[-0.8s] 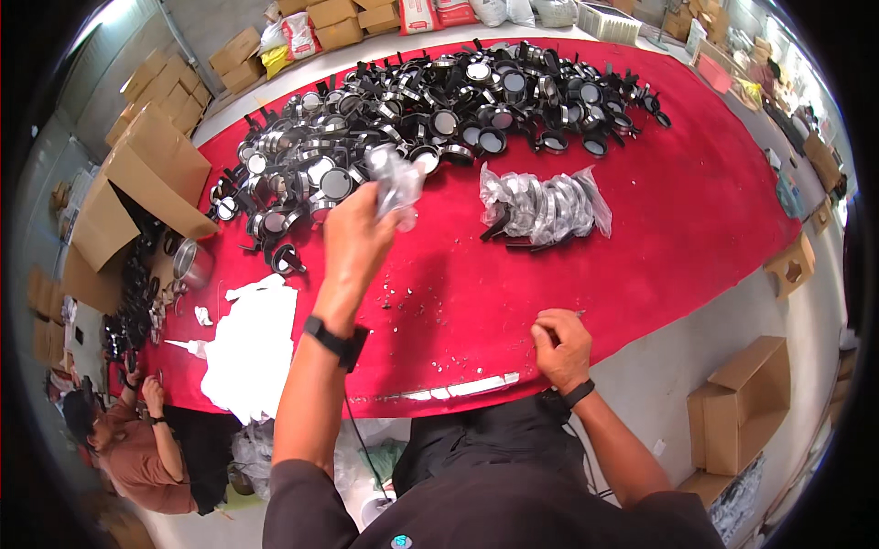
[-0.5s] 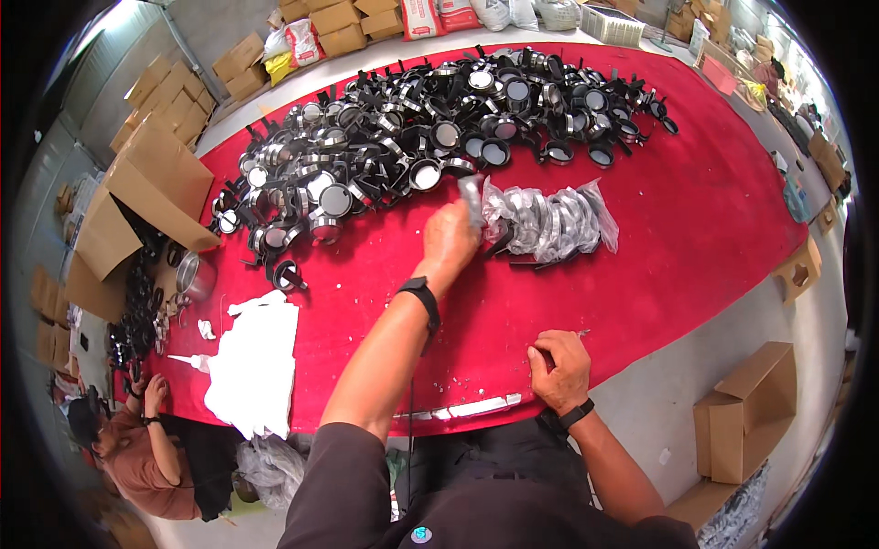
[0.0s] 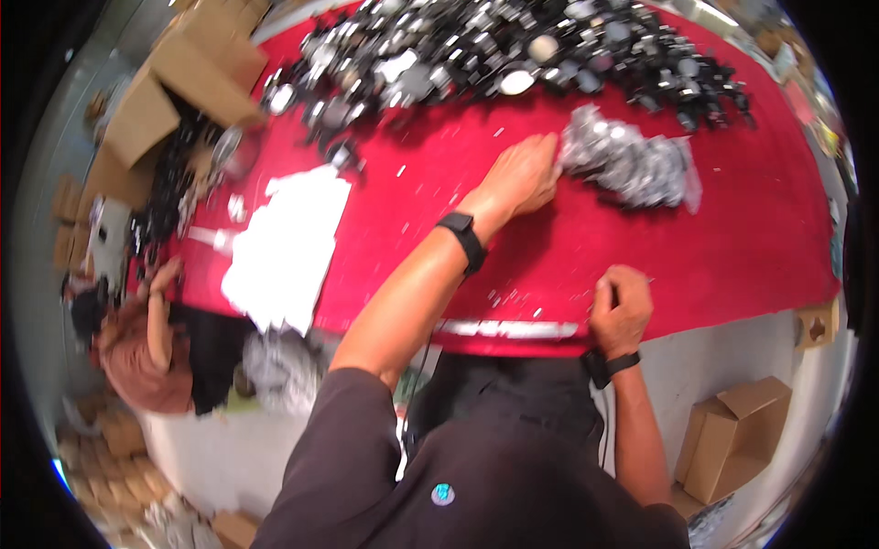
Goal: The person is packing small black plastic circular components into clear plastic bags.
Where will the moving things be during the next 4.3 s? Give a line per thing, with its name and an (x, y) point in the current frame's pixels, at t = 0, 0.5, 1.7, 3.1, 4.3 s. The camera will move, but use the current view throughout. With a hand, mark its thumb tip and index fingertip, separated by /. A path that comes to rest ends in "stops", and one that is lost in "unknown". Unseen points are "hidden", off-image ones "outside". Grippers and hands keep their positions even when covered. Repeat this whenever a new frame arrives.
left hand: (555, 165)/(553, 147) (355, 402)/(357, 395) (471, 391)/(473, 383) (455, 384)/(458, 383) (400, 350)/(396, 349)
right hand: (608, 283)/(610, 279) (497, 280)/(495, 270) (401, 302)/(389, 258) (373, 313)/(358, 286) (361, 308)/(311, 280)

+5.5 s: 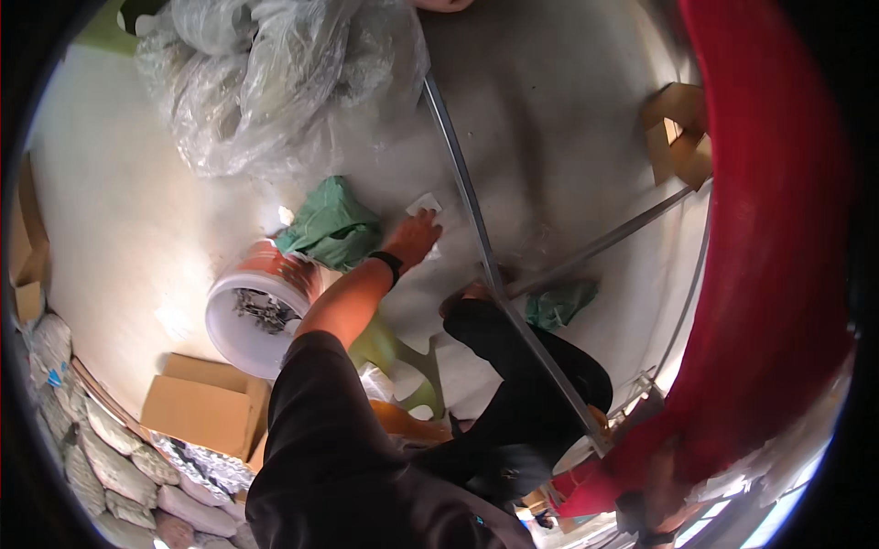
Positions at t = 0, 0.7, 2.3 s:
flat clear plastic bags: (424, 236) hidden (428, 337)
crumpled clear plastic bag: (533, 250) (533, 250) (442, 257)
left hand: (425, 236)/(431, 229) (488, 261)/(493, 256) (418, 292)/(417, 293)
right hand: (678, 435)/(707, 423) (690, 471)/(699, 469) (665, 446)/(710, 442)

